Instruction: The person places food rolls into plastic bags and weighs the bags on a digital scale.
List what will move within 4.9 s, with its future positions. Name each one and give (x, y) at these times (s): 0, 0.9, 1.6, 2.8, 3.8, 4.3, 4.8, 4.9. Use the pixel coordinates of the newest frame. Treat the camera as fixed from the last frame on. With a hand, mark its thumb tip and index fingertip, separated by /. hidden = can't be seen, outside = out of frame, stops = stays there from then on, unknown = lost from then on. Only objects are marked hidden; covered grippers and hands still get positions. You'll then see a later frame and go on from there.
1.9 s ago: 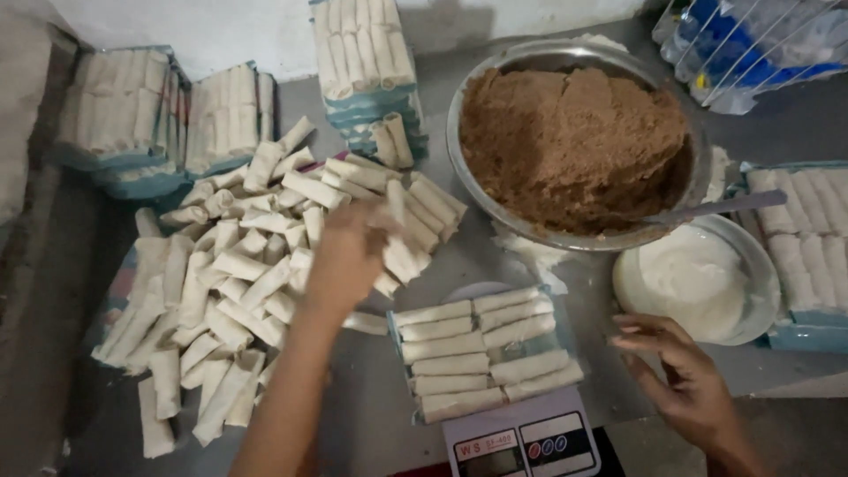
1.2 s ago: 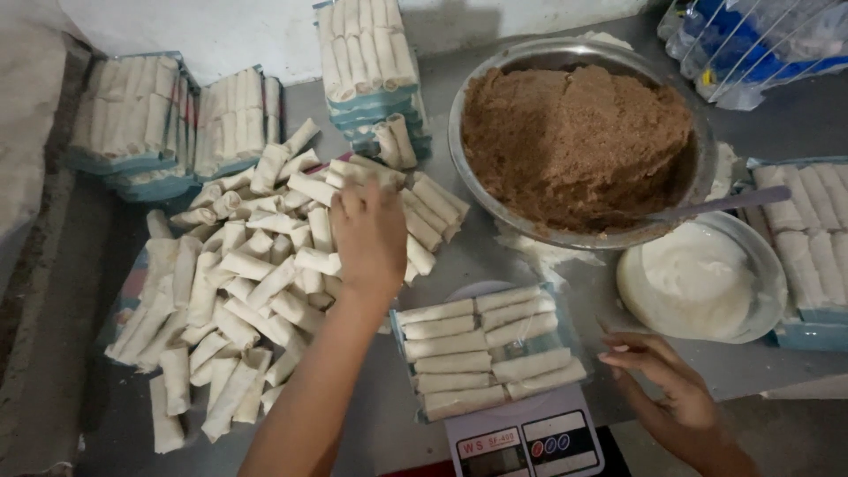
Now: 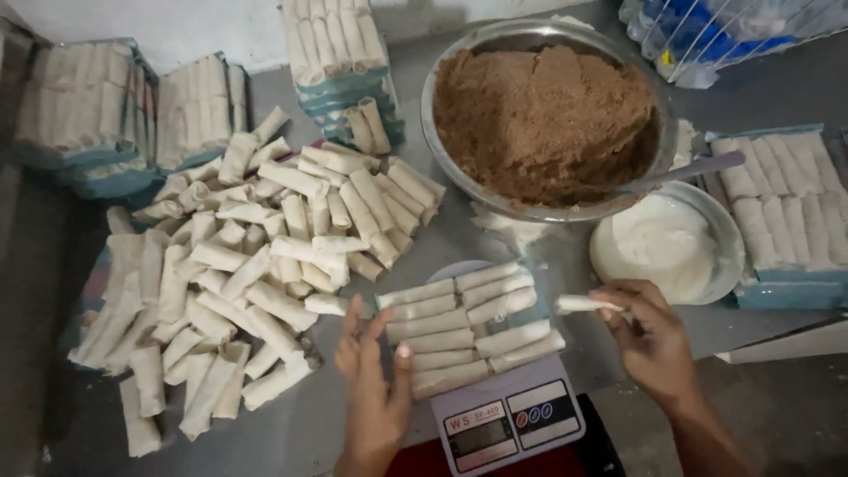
teal plastic bag of rolls: (470, 330) (467, 327) (467, 327) (489, 287) (508, 300) (513, 338) outside outside
white food roll: (587, 305) (508, 317) (508, 317) hidden hidden hidden hidden hidden
left hand: (408, 351)/(393, 311) (387, 362)/(343, 316) (355, 363)/(317, 323) (468, 322)/(436, 252) (507, 310)/(494, 239) (536, 330)/(531, 323) (457, 362)/(418, 296) (420, 358)/(387, 311)
right hand: (602, 312)/(590, 291) (583, 300)/(574, 284) (589, 336)/(577, 325) (572, 304)/(574, 287) (541, 306)/(535, 240) (542, 352)/(587, 324) outside outside

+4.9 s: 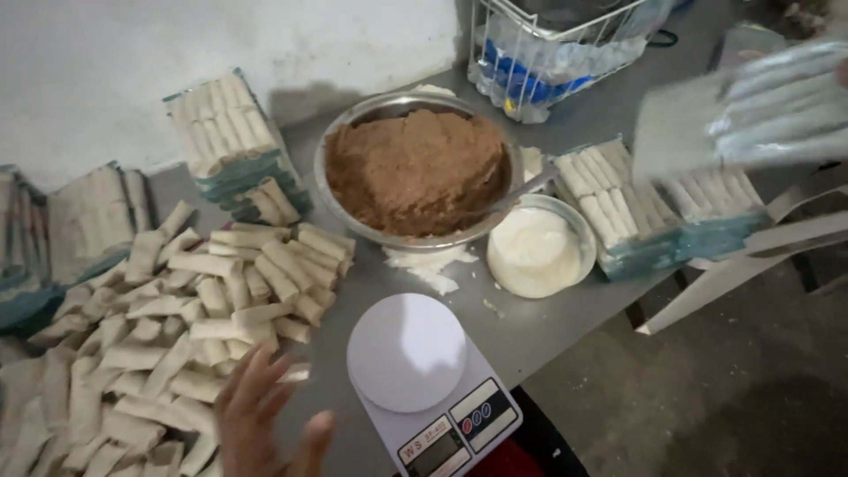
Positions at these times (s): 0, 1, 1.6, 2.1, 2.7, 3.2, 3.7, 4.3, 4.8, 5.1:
teal plastic bag of rolls: (90, 223) (90, 223) (38, 194) (375, 315) (402, 344) (402, 344) (397, 340) (399, 347) (395, 345) (398, 353)
pair of white food rolls: hidden hidden hidden hidden (407, 314) (407, 314) (407, 314) (407, 314) (435, 304) (360, 283)
right hand: (765, 146)/(743, 144) (98, 229)/(131, 215) (35, 204)/(60, 159) (385, 256)/(382, 237) (491, 299)/(485, 283) (478, 310)/(471, 296) (450, 324)/(433, 310) (447, 325)/(432, 301) (473, 320)/(469, 300) (422, 304)/(402, 277)

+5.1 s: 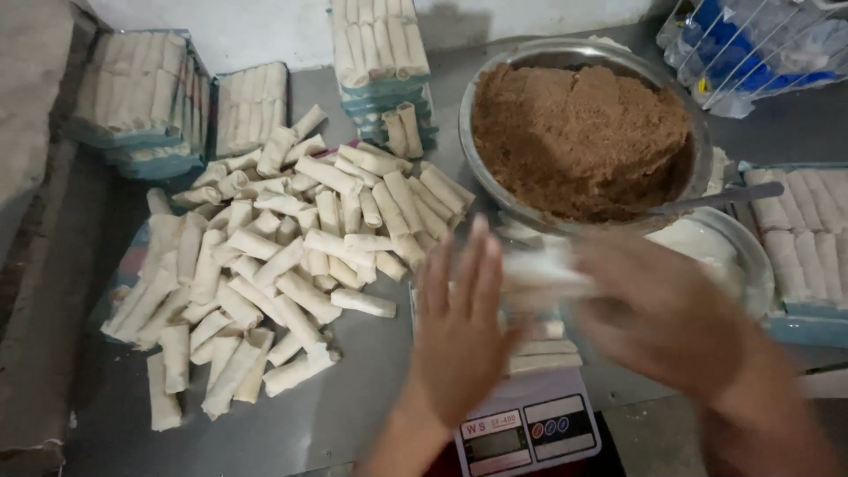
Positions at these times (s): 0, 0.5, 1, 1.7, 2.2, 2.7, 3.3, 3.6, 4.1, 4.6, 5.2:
pair of white food rolls: (546, 276) (425, 195) hidden hidden hidden hidden hidden hidden hidden hidden hidden
white food roll: hidden hidden hidden (423, 169) (616, 331) (598, 325) (588, 325) (572, 320) (522, 307) stops
white food roll: hidden hidden hidden hidden hidden hidden hidden hidden hidden (495, 225) (569, 316)
left hand: (508, 303)/(493, 244) (294, 245)/(261, 198) (362, 218)/(373, 186) (382, 210)/(388, 188) (446, 211)/(454, 198) (440, 194)/(448, 195) (473, 212)/(465, 177) (481, 215)/(467, 183) (472, 217)/(471, 186) (463, 222)/(465, 208) (547, 330)/(554, 308)
right hand: (569, 308)/(561, 272) (436, 204)/(441, 187) (422, 196)/(432, 178) (426, 192)/(431, 179) (628, 349)/(621, 323) (604, 335)/(599, 319) (598, 331)/(592, 315) (581, 323)/(572, 306) (555, 310)/(557, 299) (582, 290)/(571, 273) (579, 335)/(573, 308)

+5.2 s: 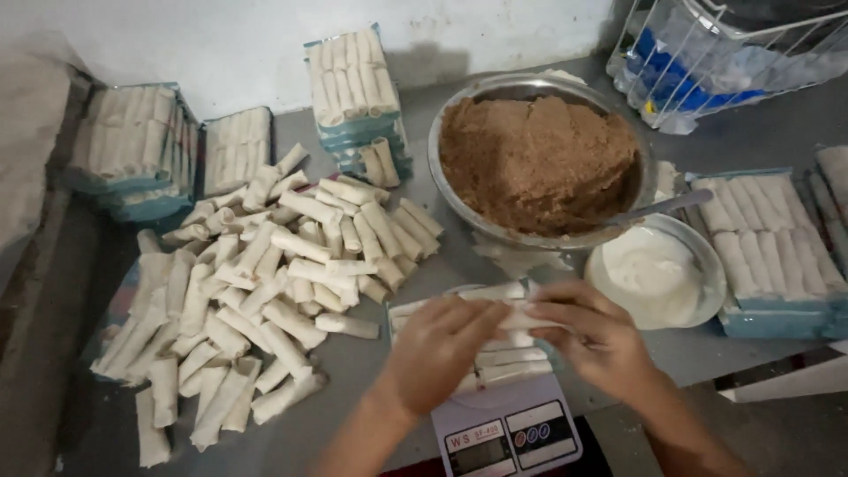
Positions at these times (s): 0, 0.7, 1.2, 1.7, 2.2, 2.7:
white food roll: (527, 318) (537, 327) (505, 343) stops
left hand: (505, 332)/(506, 310) (427, 353)/(413, 311) (432, 364)/(407, 318) (424, 373)/(387, 323) (417, 376)/(389, 334) (301, 434)/(267, 395)
right hand: (535, 334)/(526, 310) (552, 332)/(540, 316) (532, 328)/(529, 320) (563, 314)/(550, 302) (546, 364)/(551, 363) (587, 355)/(590, 350)

